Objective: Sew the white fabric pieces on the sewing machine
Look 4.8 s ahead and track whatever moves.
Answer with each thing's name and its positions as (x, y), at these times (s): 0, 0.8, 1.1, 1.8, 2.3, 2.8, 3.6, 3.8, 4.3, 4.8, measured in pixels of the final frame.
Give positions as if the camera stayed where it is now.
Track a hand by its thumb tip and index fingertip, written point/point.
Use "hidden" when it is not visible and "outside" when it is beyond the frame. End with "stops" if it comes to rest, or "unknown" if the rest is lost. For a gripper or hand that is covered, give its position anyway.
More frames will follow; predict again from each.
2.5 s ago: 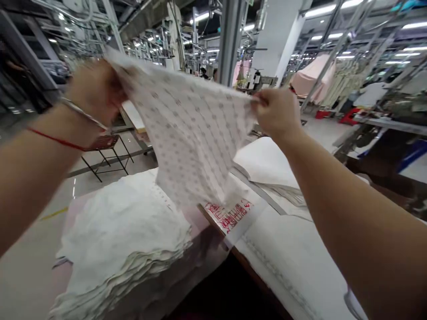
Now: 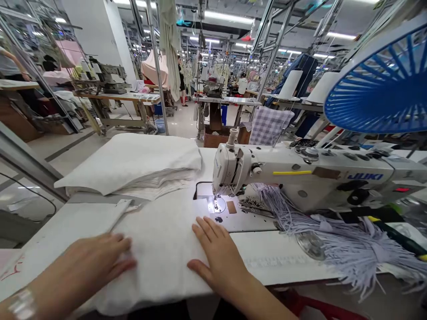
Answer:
white patterned fabric piece: (157, 253) (193, 229) (185, 232) (184, 233) (182, 235) (180, 248) (185, 245) (185, 244) (187, 242) (183, 246)
right hand: (190, 264)/(193, 232) (217, 211)/(216, 210) (217, 213)/(213, 203) (214, 208)/(211, 206) (216, 209)/(210, 205) (220, 219)/(218, 221) (222, 230)/(217, 218) (222, 228)/(218, 215) (221, 222)/(218, 209) (222, 207)/(222, 210)

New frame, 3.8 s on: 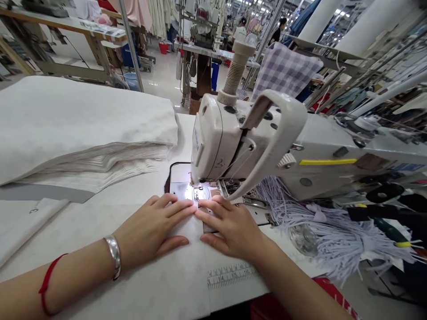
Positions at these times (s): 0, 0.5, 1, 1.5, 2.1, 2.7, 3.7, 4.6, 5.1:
white patterned fabric piece: (133, 280) (138, 275) (136, 274) (138, 265) (136, 251) (117, 292) stops
left hand: (188, 238)/(196, 212) (189, 228)/(197, 202) (187, 235)/(195, 206) (186, 229)/(194, 205) (176, 225)/(188, 208) unknown
right hand: (200, 236)/(196, 214) (199, 227)/(196, 205) (202, 200)/(202, 204) (200, 198)/(202, 202) (197, 201)/(199, 206) (206, 204)/(202, 209) (220, 207)/(208, 208) (202, 219)/(194, 225) outside

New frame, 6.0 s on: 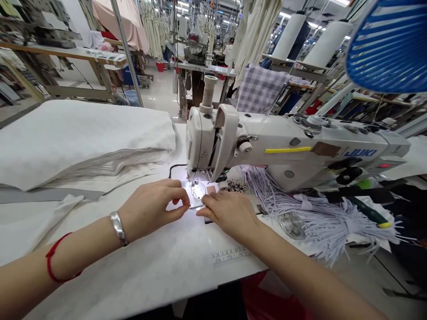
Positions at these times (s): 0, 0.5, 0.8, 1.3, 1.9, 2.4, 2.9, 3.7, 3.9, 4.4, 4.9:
white patterned fabric piece: (133, 258) (133, 258) (133, 258) (133, 258) (133, 258) (133, 258) (136, 253) (135, 261) (137, 257) (147, 240) (151, 236)
left hand: (185, 203)/(184, 209) (189, 187)/(183, 194) (188, 186)/(181, 193) (190, 186)/(181, 193) (190, 186)/(181, 194) (185, 183)/(184, 188) (190, 218)/(194, 199) (187, 245)/(194, 213) (186, 246)/(194, 214) (189, 226)/(196, 202) (190, 222)/(197, 199)
right hand: (195, 212)/(206, 205) (206, 186)/(204, 187) (197, 186)/(200, 191) (196, 188)/(196, 189) (195, 188)/(200, 194) (214, 178)/(218, 182) (240, 172)/(242, 177) (201, 210)/(192, 208) (200, 212)/(191, 207) (202, 204)/(196, 199) (202, 202)/(198, 199)

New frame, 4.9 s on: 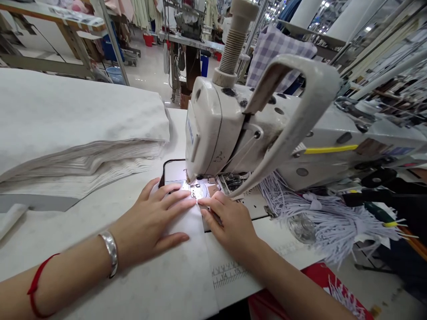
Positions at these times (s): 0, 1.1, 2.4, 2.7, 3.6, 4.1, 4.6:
white patterned fabric piece: (137, 276) (136, 261) (133, 272) (115, 259) (110, 246) (106, 239) (105, 226)
left hand: (189, 233)/(197, 204) (181, 234)/(192, 202) (188, 236)/(195, 203) (187, 236)/(196, 208) (184, 251)/(196, 212) (175, 240)/(191, 216) (185, 256)/(193, 214)
right hand: (203, 209)/(198, 203) (197, 195)/(197, 202) (194, 207)/(198, 218) (195, 208)/(199, 220) (195, 213)/(198, 225) (195, 216)/(198, 229) (195, 217)/(198, 228)

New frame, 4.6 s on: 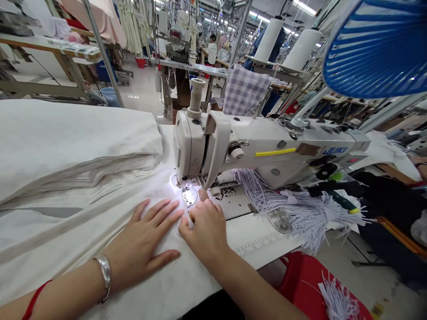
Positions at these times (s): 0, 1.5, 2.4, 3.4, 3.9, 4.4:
white patterned fabric piece: (110, 229) (104, 213) (103, 198) (81, 267) hidden hidden
left hand: (180, 251)/(186, 214) (174, 233)/(186, 210) (170, 208)/(180, 201) (33, 251)/(51, 260) unknown
right hand: (188, 218)/(191, 227) (189, 213)/(189, 221) (188, 202)/(189, 209) (127, 234)/(110, 227) unknown

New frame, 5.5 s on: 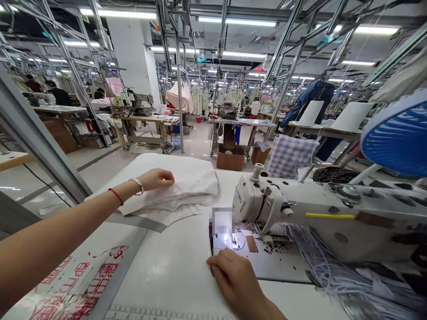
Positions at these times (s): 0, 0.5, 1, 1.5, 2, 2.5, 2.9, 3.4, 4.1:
white patterned fabric piece: (170, 178) (168, 266) (165, 287) (171, 293) (175, 297) (175, 300) (175, 299) (173, 301) (179, 300)
left hand: (176, 183)/(171, 186) (167, 275)/(171, 272) unknown
right hand: (220, 266)/(209, 269) (228, 284)/(216, 277) (218, 306)/(221, 266) (240, 268)/(248, 260) (241, 255)/(238, 248) (242, 255)/(236, 242) (238, 250)/(235, 248) (242, 253)/(233, 248) (246, 259)/(238, 253)

